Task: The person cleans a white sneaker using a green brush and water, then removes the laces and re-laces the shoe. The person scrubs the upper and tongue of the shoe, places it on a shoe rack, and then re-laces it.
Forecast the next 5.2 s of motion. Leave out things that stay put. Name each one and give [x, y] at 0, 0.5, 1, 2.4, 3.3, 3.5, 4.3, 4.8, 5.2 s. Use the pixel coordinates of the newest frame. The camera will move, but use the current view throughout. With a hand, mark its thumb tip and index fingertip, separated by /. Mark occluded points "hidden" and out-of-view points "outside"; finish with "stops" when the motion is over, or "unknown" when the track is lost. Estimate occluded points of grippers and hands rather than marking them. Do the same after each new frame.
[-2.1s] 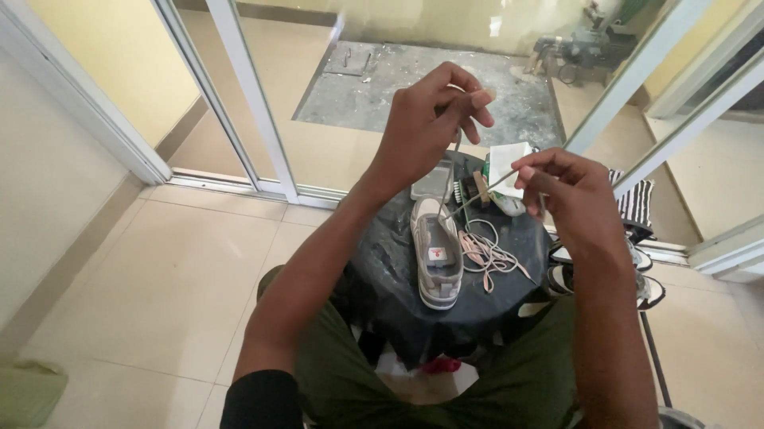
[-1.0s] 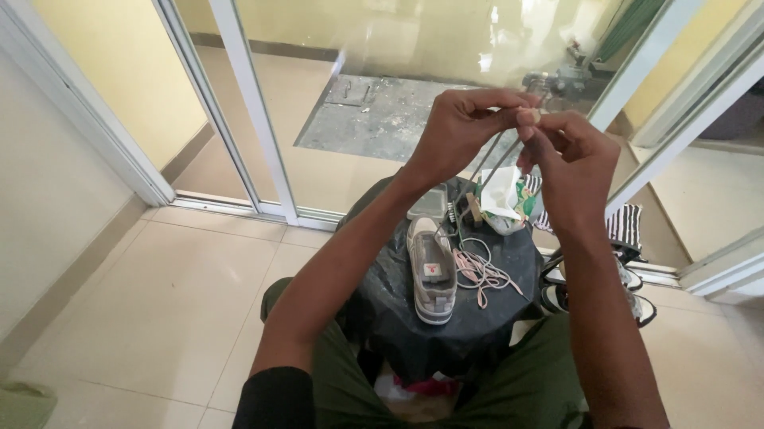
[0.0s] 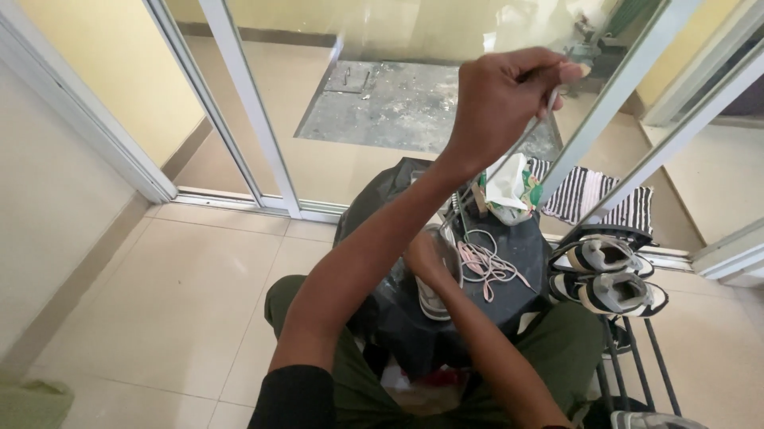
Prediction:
white and grey sneaker: [439, 265] [432, 265] [432, 262] [432, 262] [432, 262] [432, 262] [438, 284] stops
grey shoelace: [495, 170] [486, 144] [496, 188] [499, 183] [466, 202] [448, 206] [433, 222] [429, 221] [433, 215]
left hand: [574, 72]/[579, 69] [574, 20]/[571, 33] [599, 102]/[598, 100] [544, 69]/[546, 52] [464, 141]/[463, 133] [453, 159]/[451, 153] [424, 233]/[427, 220] [426, 240]/[429, 228] [430, 241]/[430, 224]
right hand: [415, 246]/[411, 248] [416, 245]/[416, 252] [549, 140]/[570, 141] [574, 80]/[576, 81] [491, 152]/[493, 147] [457, 180]/[460, 159] [434, 219]/[425, 217] [432, 219]/[430, 217] [430, 211]/[433, 208]

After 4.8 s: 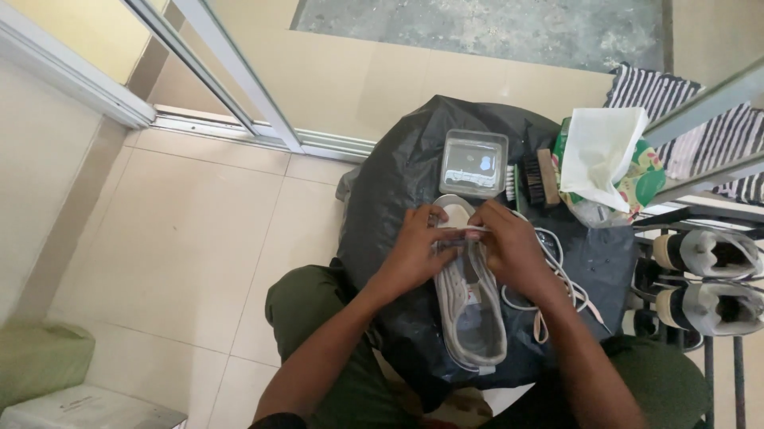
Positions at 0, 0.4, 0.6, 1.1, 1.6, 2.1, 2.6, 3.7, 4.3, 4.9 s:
grey shoelace: [466, 230] [474, 224] [478, 229] [472, 245] [470, 233] [469, 233] [471, 230] [477, 247] [446, 246] [464, 244]
left hand: [459, 252]/[464, 234] [465, 258]/[467, 228] [469, 284]/[463, 232] [447, 259]/[445, 250] [440, 249]/[441, 241] [443, 251]/[442, 243] [437, 247]/[442, 239] [425, 210]/[428, 209] [258, 165]/[258, 157] [436, 253]/[434, 249]
right hand: [472, 233]/[470, 233] [471, 226]/[475, 223] [488, 214]/[486, 216] [462, 243]/[459, 241] [453, 256]/[457, 259] [452, 252]/[455, 254] [458, 254]/[454, 250] [464, 308]/[458, 274] [498, 288]/[499, 281] [483, 254]/[477, 242]

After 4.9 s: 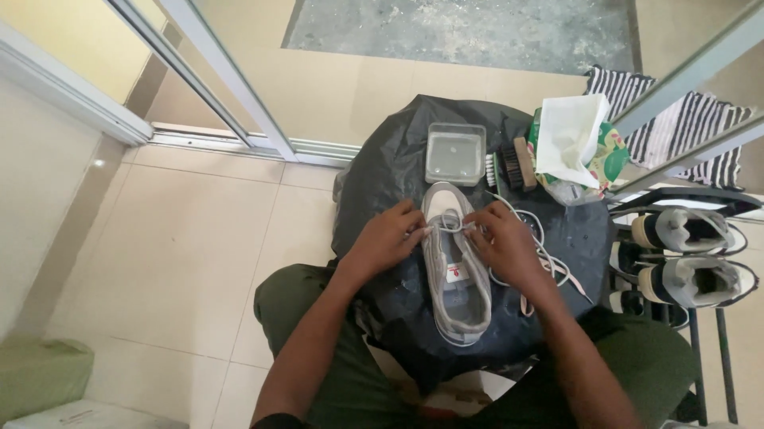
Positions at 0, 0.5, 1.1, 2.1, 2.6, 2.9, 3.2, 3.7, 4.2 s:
grey shoelace: [450, 224] [447, 227] [439, 229] [443, 223] [456, 224] [465, 226] [474, 230] [470, 225] [469, 223]
left hand: [424, 234]/[422, 230] [430, 231]/[426, 230] [405, 235]/[403, 217] [413, 218]/[405, 226] [411, 194]/[413, 215] [402, 194]/[401, 204] [403, 245]/[399, 248] [341, 207]/[331, 208] [341, 217]/[332, 216]
right hand: [469, 233]/[463, 221] [465, 232]/[465, 227] [466, 232]/[469, 231] [478, 231]/[479, 228] [510, 228]/[504, 224] [547, 224]/[541, 220] [584, 256]/[568, 258] [560, 221]/[562, 212] [562, 226]/[559, 226]

